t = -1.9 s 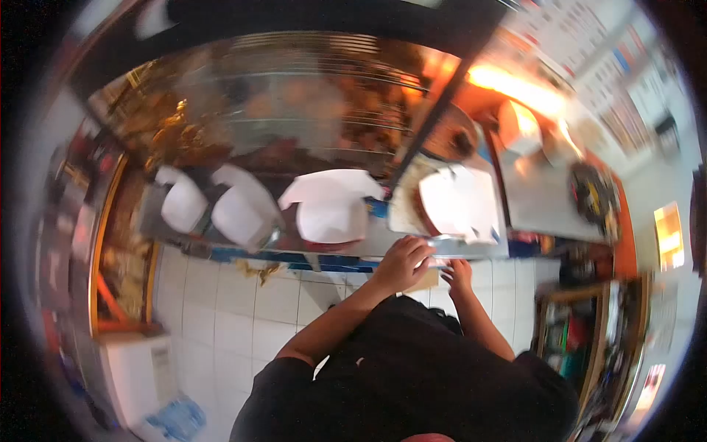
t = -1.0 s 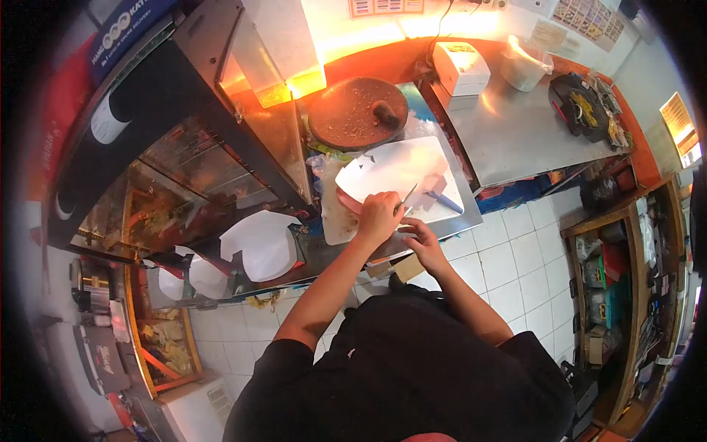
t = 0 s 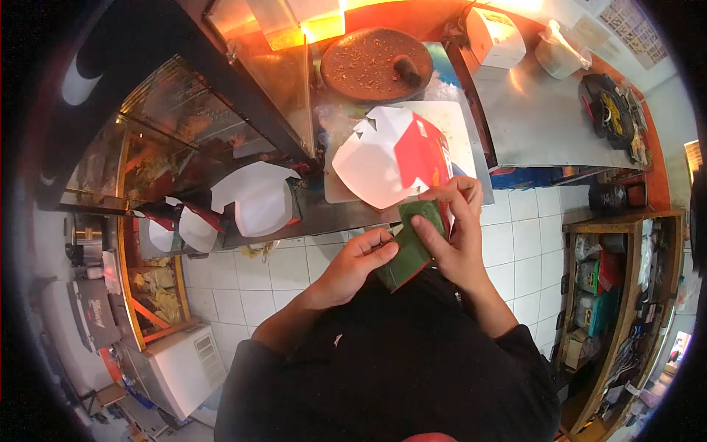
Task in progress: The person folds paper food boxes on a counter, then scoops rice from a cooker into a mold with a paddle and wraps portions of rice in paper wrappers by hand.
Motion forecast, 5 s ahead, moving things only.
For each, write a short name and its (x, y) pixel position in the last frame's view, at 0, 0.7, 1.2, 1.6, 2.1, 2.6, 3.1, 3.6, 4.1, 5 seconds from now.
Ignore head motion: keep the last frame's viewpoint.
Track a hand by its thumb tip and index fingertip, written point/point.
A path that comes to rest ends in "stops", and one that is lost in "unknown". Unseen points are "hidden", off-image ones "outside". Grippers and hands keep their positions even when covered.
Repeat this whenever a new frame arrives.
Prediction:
red and green paper food box: (411, 221) (400, 181) (382, 206) (370, 198) (361, 198) (344, 213) (334, 197) (317, 199) (353, 203) (342, 204)
red and green paper food box: (376, 160) (376, 160) (376, 160) (376, 160) (376, 160) (376, 160) (376, 160) (372, 161) (415, 155) (521, 91)
left hand: (394, 241)/(400, 250) (350, 227)/(361, 207) (395, 224)/(402, 211) (356, 185)/(363, 169) (355, 180)/(361, 171) (310, 192)/(313, 175) (294, 216)/(291, 220) (276, 227)/(270, 229) (368, 246)/(362, 219) (325, 223)/(315, 205)
right hand: (413, 229)/(423, 202) (467, 216)/(461, 187) (431, 226)/(411, 202) (376, 256)/(395, 230) (383, 208)/(394, 207) (348, 196)/(343, 169) (382, 201)/(384, 201) (414, 191)/(418, 192) (445, 176)/(452, 181) (518, 136)/(516, 135)

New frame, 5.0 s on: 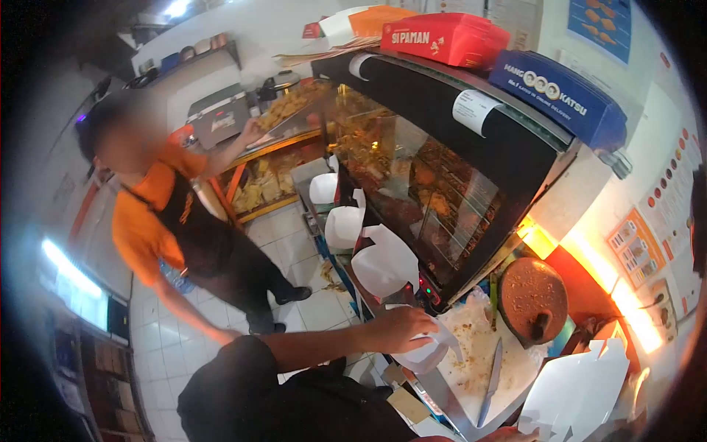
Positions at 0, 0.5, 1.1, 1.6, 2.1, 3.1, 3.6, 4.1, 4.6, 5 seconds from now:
red and green paper food box: (426, 344) (412, 337) (412, 337) (412, 337) (412, 337) (412, 337) (412, 337) (412, 337) (412, 337) hidden
red and green paper food box: (574, 392) (592, 339) (392, 336) (233, 366) (242, 344) (235, 20) (359, 9) (365, 29) hidden hidden
left hand: (429, 344)/(437, 331) outside (172, 406)/(172, 403) unknown
right hand: (542, 420)/(542, 419) (555, 398)/(557, 392) (384, 410)/(399, 393) (258, 387)/(263, 383) (267, 366)/(273, 360) (296, 206)/(299, 203) (306, 192)/(313, 192) (274, 192)/(281, 194) (250, 197)/(256, 202) (268, 152)/(270, 153)

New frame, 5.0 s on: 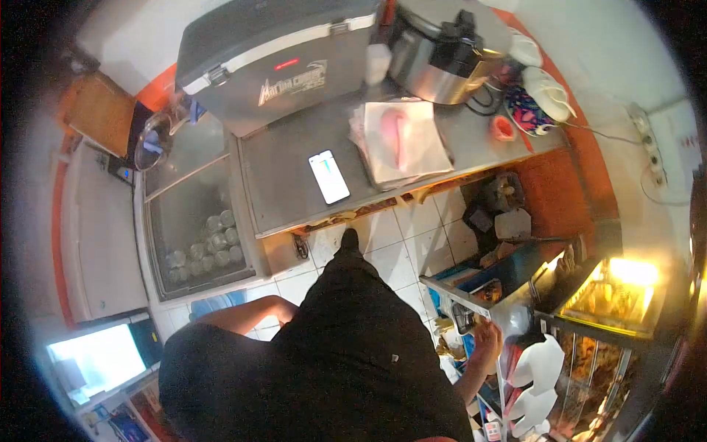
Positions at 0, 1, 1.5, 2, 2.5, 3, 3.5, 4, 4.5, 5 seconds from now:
pink rice paddle: (394, 133) (394, 133) (423, 126) (457, 140) (469, 158) (475, 161) (458, 147) (460, 162) (462, 138) (460, 130)
stack of translucent white sheets: (407, 143) (407, 143) (407, 143) (415, 134) (411, 141) (346, 128) (266, 180) (271, 175) stops
red plastic-lined rice mold: (503, 129) (503, 129) (503, 129) (503, 129) (503, 129) (503, 129) (503, 129) (503, 129) (503, 129) (488, 129)
left hand: (289, 331)/(297, 327) (344, 146)/(335, 148) (383, 120)/(377, 115) (394, 130)/(395, 119) (381, 128)/(375, 123) (303, 124)/(307, 125) (235, 173)/(219, 173) (345, 162)/(311, 151) (371, 137)/(337, 127) (479, 113)/(491, 124)
right hand: (492, 326)/(491, 321) (443, 171)/(445, 175) (431, 135)/(428, 136) (455, 151)/(455, 153) (463, 171)/(464, 173) (470, 174)/(470, 175) (457, 163)/(457, 163) (458, 178)/(459, 178) (471, 151)/(474, 148) (505, 118)/(505, 102)

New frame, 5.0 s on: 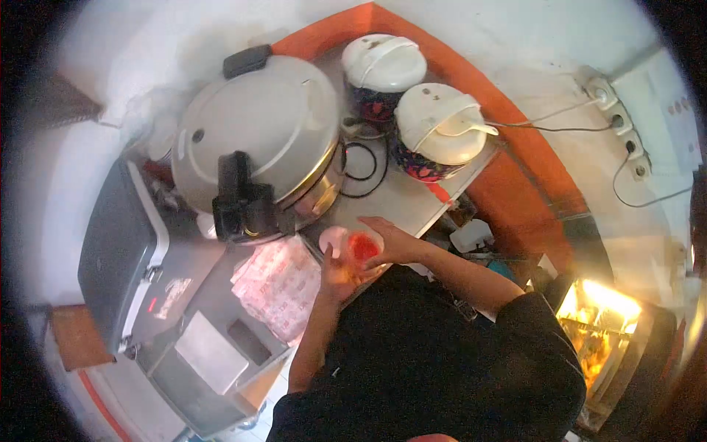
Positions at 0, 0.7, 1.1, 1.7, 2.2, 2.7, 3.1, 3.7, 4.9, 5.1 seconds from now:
red plastic-lined rice mold: (362, 248) (378, 201) (389, 188) (408, 181) (427, 191) stops
white rice paddle: (460, 127) (443, 106) (453, 76) (459, 67) (439, 144) (440, 119) (433, 131) (443, 137) (433, 136) (430, 139)
white lid of floral rice cooker: (440, 123) (440, 123) (459, 102) (499, 71) stops
left hand: (337, 248)/(362, 245) (360, 191)/(374, 180) (371, 174)/(387, 164) (392, 161)/(408, 158) (410, 168)/(425, 166) (412, 166)/(417, 161) (410, 169)/(419, 167) stops
right hand: (366, 254)/(364, 218) (454, 111)/(452, 98) (467, 82)/(460, 77) (502, 77)/(493, 72) (451, 136)/(450, 132) (457, 113)/(461, 114) (454, 125)/(453, 126) (463, 126)/(462, 125) (456, 127)/(455, 126) (456, 130)/(453, 129)

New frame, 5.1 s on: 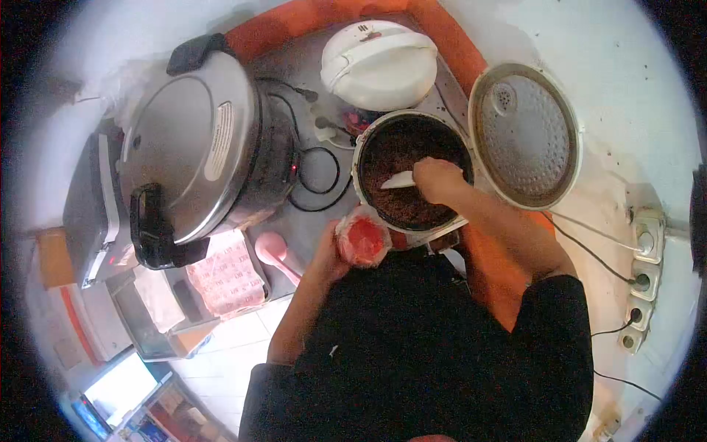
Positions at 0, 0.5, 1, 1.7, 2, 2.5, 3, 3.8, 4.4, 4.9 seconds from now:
red plastic-lined rice mold: (362, 239) (362, 239) (362, 239) (356, 226) (357, 225) (342, 215) (422, 168) (423, 181) (419, 170) (402, 166)
white rice paddle: (400, 180) (415, 166) (415, 166) (400, 171) (400, 180) (405, 170) (434, 170) (428, 175) (433, 172) (404, 184)
portion of red rice: hidden hidden hidden hidden hidden (393, 172) (424, 168) (413, 180) (410, 169) (399, 159)
left hand: (339, 218)/(363, 216) (339, 219)/(364, 217) (337, 217)/(366, 216) (336, 205)/(352, 197) (338, 205)/(355, 201) (322, 199)/(333, 192) (400, 154)/(411, 151) (406, 167)/(423, 161) (388, 159)/(408, 147) (370, 160)/(398, 148)
right hand: (433, 185)/(432, 180) (440, 171)/(439, 167) (439, 174)/(438, 172) (417, 177)/(420, 175) (407, 185)/(410, 183) (419, 177)/(421, 188) (437, 212)/(439, 187) (447, 223)/(445, 193) (441, 226)/(441, 193) (428, 233)/(427, 204)

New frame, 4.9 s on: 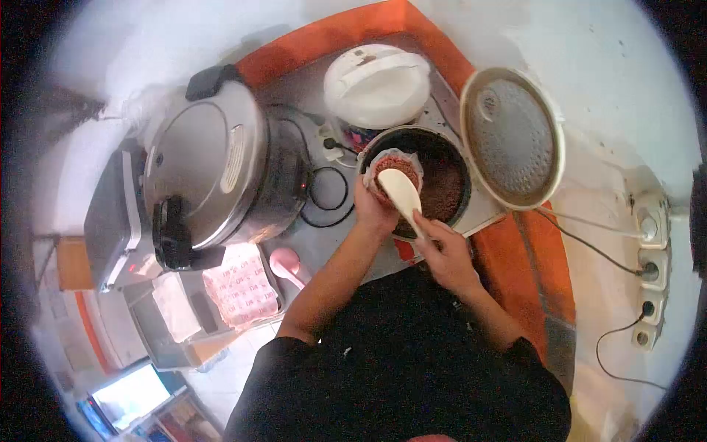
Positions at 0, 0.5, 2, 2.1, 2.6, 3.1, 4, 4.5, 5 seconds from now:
red plastic-lined rice mold: (393, 176) (270, 285) (312, 258) (321, 252) stops
portion of red rice: (395, 171) (278, 283) (238, 283) (238, 283) (238, 283) (240, 292) hidden hidden hidden
pink printed paper wrapper: (240, 287) (240, 287) (240, 287) (240, 285) (232, 290) (239, 298) (246, 306) (238, 290) (241, 288)
left hand: (368, 174)/(393, 161) (255, 280)/(273, 267) (216, 264)/(210, 257) (215, 262)/(212, 259) (217, 264)/(211, 256) (222, 302)/(222, 296) (225, 313)/(231, 312) (226, 296)/(223, 292) (219, 293)/(219, 291)
right hand: (422, 238)/(420, 210) (411, 192)/(414, 174) (316, 265)/(316, 237) (324, 258)/(324, 233) (234, 275)/(227, 264) (241, 297)/(227, 282) (248, 307)/(230, 288) (232, 291)/(234, 285) (242, 273)/(239, 270)

